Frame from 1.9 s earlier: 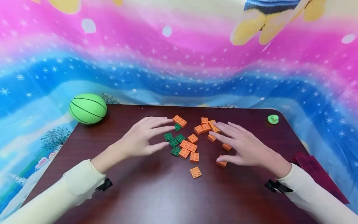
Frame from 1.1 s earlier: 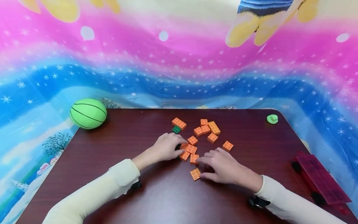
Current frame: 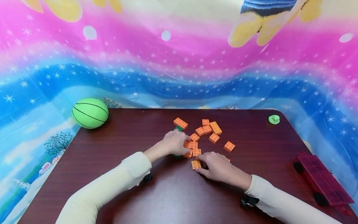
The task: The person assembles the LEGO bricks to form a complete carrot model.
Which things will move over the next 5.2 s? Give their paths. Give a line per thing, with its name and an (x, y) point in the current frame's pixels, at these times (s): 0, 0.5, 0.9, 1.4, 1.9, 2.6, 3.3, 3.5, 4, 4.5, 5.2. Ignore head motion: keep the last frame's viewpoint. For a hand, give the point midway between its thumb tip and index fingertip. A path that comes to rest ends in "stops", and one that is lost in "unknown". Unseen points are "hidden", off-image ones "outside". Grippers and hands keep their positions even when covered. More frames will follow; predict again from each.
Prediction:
light orange square base brick: (196, 165) (196, 160) (195, 159) (192, 158) (189, 162) (191, 165) (191, 166) (191, 166) (191, 167) (190, 167) hidden
long orange brick: (191, 145) (190, 140) (191, 140) (188, 133) (185, 148) (190, 159) stops
small square orange brick: (188, 154) (183, 149) (180, 145) stops
left hand: (188, 146) (186, 140) (188, 140) (185, 135) (182, 149) (188, 160) (188, 162) (188, 163) (188, 164) (179, 126) (179, 124)

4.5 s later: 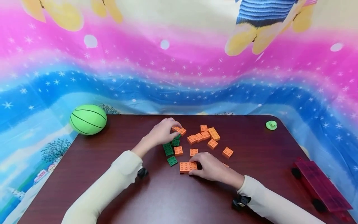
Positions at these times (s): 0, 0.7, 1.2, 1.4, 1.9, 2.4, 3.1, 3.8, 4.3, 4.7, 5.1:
long orange brick: (180, 130) (180, 130) (178, 125) (177, 123) (175, 126) (175, 134) (176, 157) (178, 163) stops
left hand: (178, 132) (177, 130) (176, 125) (176, 123) (176, 126) (177, 136) (178, 159) (180, 164) stops

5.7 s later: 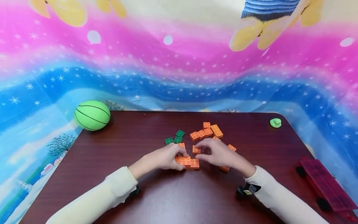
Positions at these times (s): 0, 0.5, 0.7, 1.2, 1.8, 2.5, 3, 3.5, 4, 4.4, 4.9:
long yellow-orange brick: (216, 131) (215, 129) (216, 129) (215, 129) (221, 130) (221, 129) (222, 126) (216, 130) (211, 140) (206, 150) (202, 160)
right hand: (193, 153) (210, 129) (211, 130) (211, 129) (217, 129) (215, 130) (215, 127) (206, 131) (200, 142) (195, 152) (193, 162)

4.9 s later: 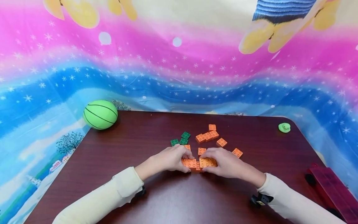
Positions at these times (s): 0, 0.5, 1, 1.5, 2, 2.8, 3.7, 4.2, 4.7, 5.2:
left hand: (189, 166) (189, 167) (189, 167) (189, 167) (189, 167) (189, 169) (178, 147) (186, 150) (187, 149) (183, 148)

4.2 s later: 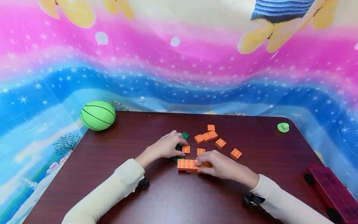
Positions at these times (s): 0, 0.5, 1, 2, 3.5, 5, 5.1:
small square orange brick: (186, 149) (186, 148) (182, 147) (183, 162) stops
left hand: (185, 151) (185, 150) (182, 149) (182, 165) (183, 165) (186, 164) (185, 163)

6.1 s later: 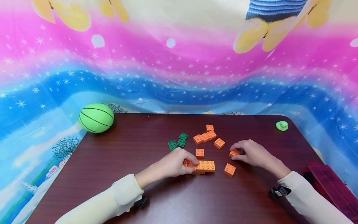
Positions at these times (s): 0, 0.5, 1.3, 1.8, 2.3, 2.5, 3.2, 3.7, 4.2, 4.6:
small square orange brick: (234, 153) (221, 156) (210, 163) (211, 162) (210, 162) (210, 163) (211, 163) (210, 163) (213, 164) (213, 165)
left hand: (194, 167) (196, 168) (196, 169) (196, 169) (196, 168) (196, 168) (196, 168) (197, 168) (198, 165) (197, 149)
right hand: (228, 154) (215, 157) (205, 164) (206, 165) (206, 165) (206, 165) (205, 163) (205, 164) (201, 167) (200, 168)

